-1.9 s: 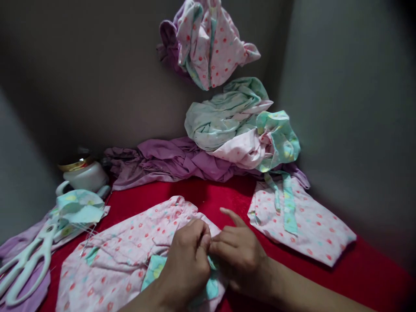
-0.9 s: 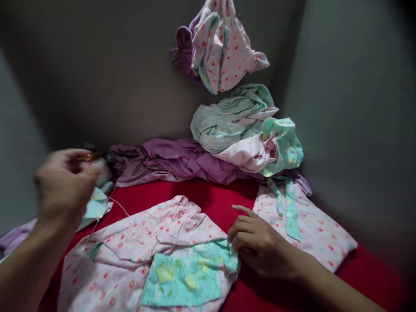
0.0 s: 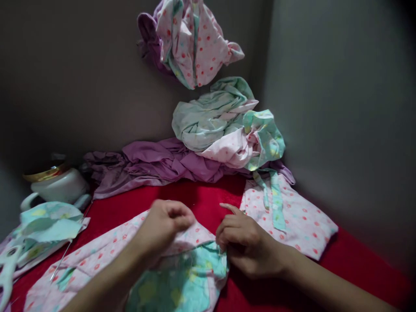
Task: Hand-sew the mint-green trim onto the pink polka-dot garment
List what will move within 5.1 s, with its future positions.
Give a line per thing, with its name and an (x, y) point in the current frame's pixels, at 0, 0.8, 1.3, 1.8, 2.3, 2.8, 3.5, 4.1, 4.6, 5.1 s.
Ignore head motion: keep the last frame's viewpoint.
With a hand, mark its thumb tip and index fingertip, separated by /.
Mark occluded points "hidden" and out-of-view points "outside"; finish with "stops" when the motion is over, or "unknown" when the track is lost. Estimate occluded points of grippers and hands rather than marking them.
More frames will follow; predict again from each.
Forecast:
pink polka-dot garment with mint-green trim: (156, 264) (144, 279) (142, 262) (146, 274) (132, 253) (145, 276) (132, 248) (151, 250) (153, 245) (148, 246)
sewing needle with white thread: (194, 222) (205, 241) (171, 196) (197, 242) (208, 240) (169, 253) (212, 239) (121, 173) (125, 178) (211, 257)
left hand: (195, 220)/(192, 226) (201, 240)/(207, 245) (171, 197)/(169, 201) (198, 239)/(200, 236) (203, 237)/(206, 238) (157, 257)/(164, 263) (215, 243)/(217, 243) (119, 171)/(118, 178) (156, 177)/(150, 197) (211, 259)/(206, 262)
right hand: (233, 246)/(224, 255) (233, 247)/(225, 256) (233, 247)/(223, 254) (232, 247)/(224, 253) (230, 247)/(223, 251) (233, 245)/(225, 250) (231, 246)/(226, 253) (235, 248)/(228, 254) (234, 246)/(224, 247) (229, 245)/(216, 246)

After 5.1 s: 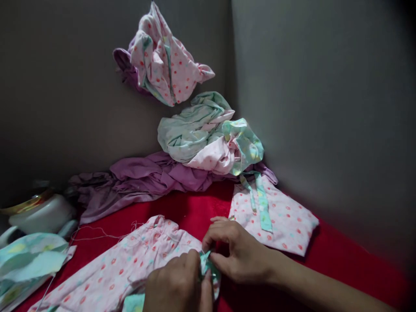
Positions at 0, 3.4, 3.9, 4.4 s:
pink polka-dot garment with mint-green trim: (135, 269) (143, 264) stops
right hand: (218, 254)/(205, 258) (216, 262)/(213, 269) (213, 263)/(210, 269) (205, 260)/(205, 265)

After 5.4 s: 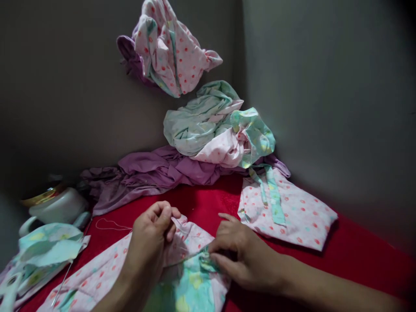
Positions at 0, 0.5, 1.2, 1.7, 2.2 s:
pink polka-dot garment with mint-green trim: (166, 269) (155, 248) (151, 258) (137, 292) (136, 279)
sewing needle with white thread: (173, 212) (135, 202) (101, 196) (186, 241) (82, 196)
left hand: (178, 205)/(179, 218) (138, 201)/(131, 207) (109, 189)/(100, 184) (188, 245)/(193, 242) (86, 195)/(81, 180)
right hand: (215, 258)/(211, 265) (219, 253)/(210, 258) (220, 247)/(213, 253) (218, 242)/(214, 250) (219, 243)/(215, 249)

